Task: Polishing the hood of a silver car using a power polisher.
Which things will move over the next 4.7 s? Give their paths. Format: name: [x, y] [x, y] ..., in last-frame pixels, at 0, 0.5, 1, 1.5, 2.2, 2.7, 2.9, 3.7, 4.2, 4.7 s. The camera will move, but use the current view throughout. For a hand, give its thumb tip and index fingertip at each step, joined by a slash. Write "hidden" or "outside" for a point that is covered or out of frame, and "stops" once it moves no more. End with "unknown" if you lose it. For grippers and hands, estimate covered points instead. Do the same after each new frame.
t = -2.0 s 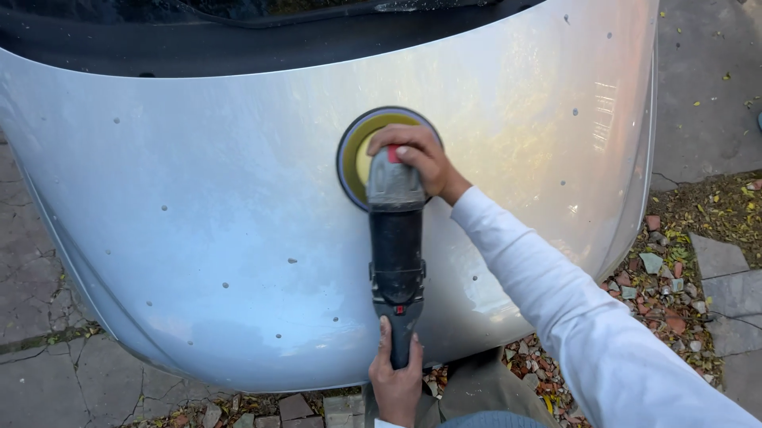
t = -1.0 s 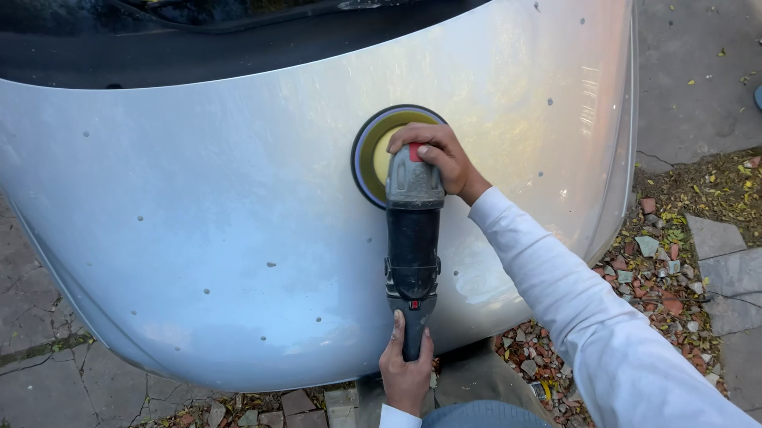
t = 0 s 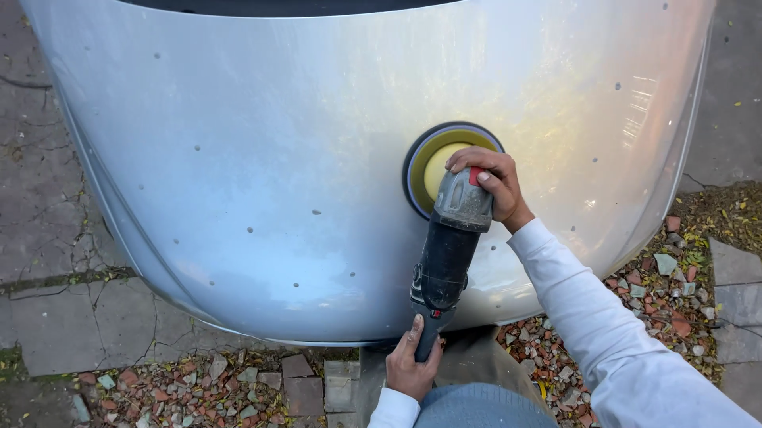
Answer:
black and grey power polisher with yellow pad: [454, 237] [411, 258] [348, 277] [351, 275] [473, 263] [500, 278] [471, 276] [366, 280] [408, 286] [467, 283]
left hand: [434, 342]/[421, 312] [398, 357]/[383, 330] [364, 371]/[339, 351] [368, 368]/[342, 348] [443, 358]/[431, 329] [452, 367]/[449, 340] [434, 367]/[428, 340] [381, 371]/[357, 352] [404, 379]/[384, 355] [437, 377]/[427, 345]
right hand: [479, 182]/[452, 173] [427, 205]/[406, 200] [335, 228]/[317, 225] [316, 251]/[323, 218] [476, 230]/[487, 202] [517, 248]/[530, 220] [480, 248]/[492, 220] [338, 257]/[343, 228] [394, 260]/[401, 231] [469, 253]/[481, 226]

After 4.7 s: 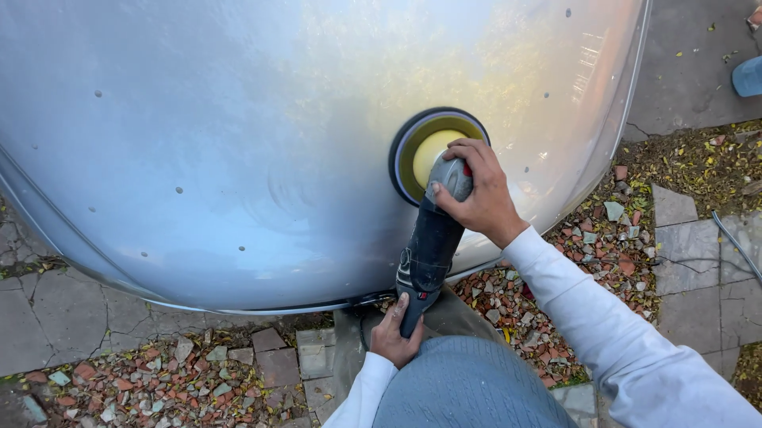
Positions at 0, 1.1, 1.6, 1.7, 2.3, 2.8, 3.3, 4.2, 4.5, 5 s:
black and grey power polisher with yellow pad: [438, 224] [355, 234] [320, 238] [321, 240] [375, 231] [440, 224] [465, 220] [369, 233] [330, 240] [339, 241]
left hand: [419, 321]/[405, 291] [391, 318]/[358, 281] [373, 307]/[342, 284] [373, 309]/[345, 288] [408, 308]/[376, 279] [442, 307]/[412, 269] [463, 302]/[431, 259] [405, 306]/[371, 276] [382, 311]/[353, 291] [388, 313]/[358, 292]
right hand: [437, 186]/[446, 159] [322, 208]/[321, 179] [274, 217]/[271, 189] [275, 220]/[272, 191] [347, 205]/[346, 177] [430, 193]/[438, 165] [463, 183]/[476, 163] [334, 207]/[337, 180] [287, 225]/[282, 198] [298, 225]/[292, 195]

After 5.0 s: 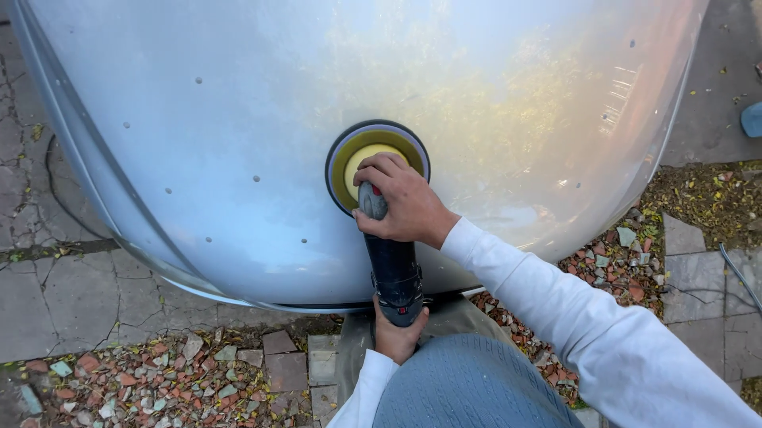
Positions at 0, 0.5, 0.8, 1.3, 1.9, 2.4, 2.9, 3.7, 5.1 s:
black and grey power polisher with yellow pad: [387, 235] [442, 225] [492, 231] [455, 211] [390, 225] [436, 204] [437, 208] [384, 239] [335, 171]
left hand: [425, 312]/[393, 290] [460, 310]/[425, 277] [477, 318]/[446, 275] [466, 290]/[426, 259] [423, 305]/[390, 290] [443, 299]/[409, 275] [443, 299]/[409, 274] [406, 315]/[384, 306] [379, 257]/[367, 257]
right hand: [360, 214]/[357, 185] [429, 199]/[432, 172] [499, 199]/[508, 174] [447, 174]/[457, 149] [374, 195]/[374, 164] [437, 168]/[443, 141] [438, 167]/[446, 141] [369, 212]/[374, 180] [297, 123]/[298, 97]

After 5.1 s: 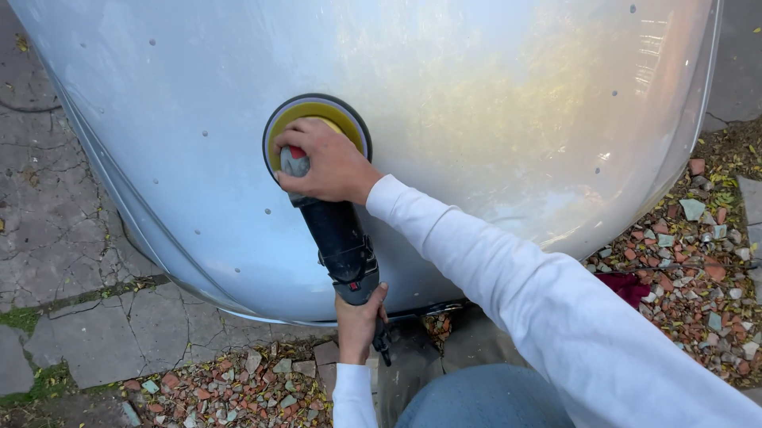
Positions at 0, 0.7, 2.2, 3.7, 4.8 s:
black and grey power polisher with yellow pad: [327, 212] [513, 157] [384, 187] [329, 203] [428, 197]
left hand: [383, 287]/[372, 287] [525, 254]/[495, 229] [422, 272]/[401, 259] [374, 273]/[368, 279] [446, 285]/[422, 260]
right hand: [281, 177]/[280, 151] [508, 100]/[508, 80] [352, 133]/[352, 117] [282, 158]/[287, 138] [415, 143]/[417, 126]

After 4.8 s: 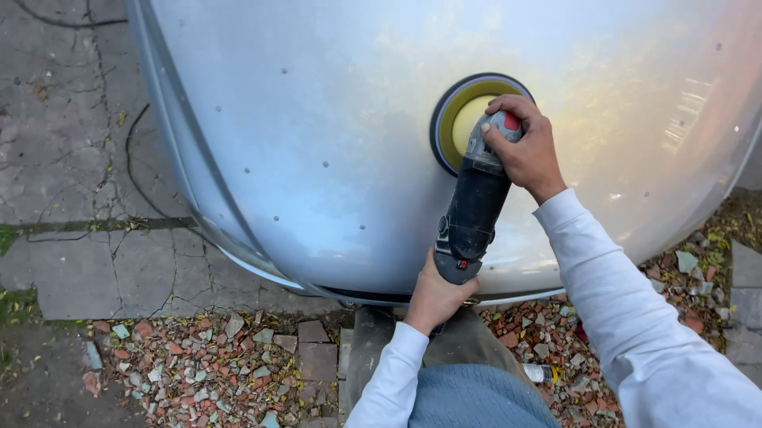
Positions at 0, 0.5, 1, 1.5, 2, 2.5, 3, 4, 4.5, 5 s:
black and grey power polisher with yellow pad: [480, 187] [357, 184] [363, 167] [472, 172] [405, 174] [315, 159] [367, 147] [453, 164] [314, 162] [404, 138]
left hand: [477, 278]/[452, 250] [376, 266]/[360, 250] [377, 259]/[360, 241] [460, 268]/[440, 241] [416, 263]/[399, 246] [342, 243]/[335, 234] [379, 243]/[362, 225] [436, 256]/[417, 228] [345, 245]/[338, 241] [414, 236]/[397, 221]
right hand: [483, 130]/[488, 114] [332, 130]/[336, 113] [348, 108]/[350, 93] [484, 111]/[488, 96] [388, 115]/[393, 95] [283, 101]/[285, 81] [353, 79]/[357, 66] [463, 102]/[470, 88] [278, 107]/[285, 87] [393, 69]/[398, 56]

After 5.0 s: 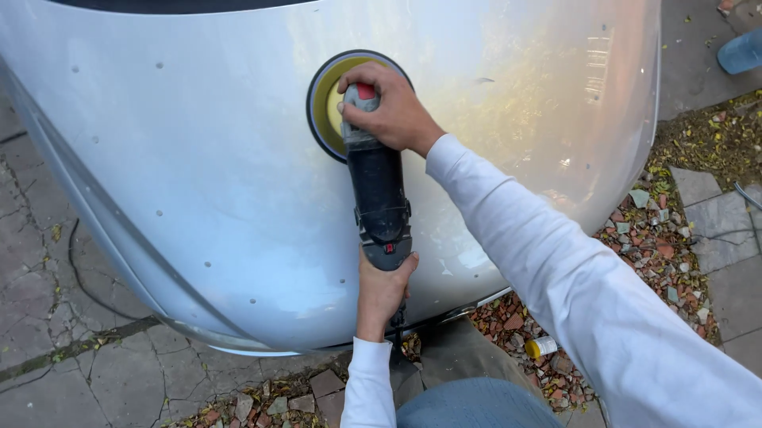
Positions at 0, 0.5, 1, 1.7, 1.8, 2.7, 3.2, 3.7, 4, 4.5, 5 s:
black and grey power polisher with yellow pad: [374, 168] [537, 121] [450, 161] [281, 226] [279, 222] [461, 123] [396, 118] [227, 144] [150, 167] [262, 142] [429, 110]
left hand: [413, 257]/[391, 247] [538, 221]/[505, 198] [467, 255]/[438, 235] [340, 299]/[324, 293] [338, 294]/[320, 290] [475, 224]/[435, 190] [400, 245]/[369, 206] [278, 263]/[237, 235] [222, 275]/[176, 256] [307, 256]/[268, 231] [434, 225]/[402, 192]
right hand: [343, 107]/[343, 93] [540, 50]/[542, 37] [443, 97]/[442, 82] [229, 180]/[230, 164] [227, 173]/[227, 158] [458, 45]/[457, 31] [390, 27]/[387, 14] [176, 59]/[177, 44] [74, 90]/[72, 73] [212, 62]/[213, 51] [417, 25]/[417, 15]

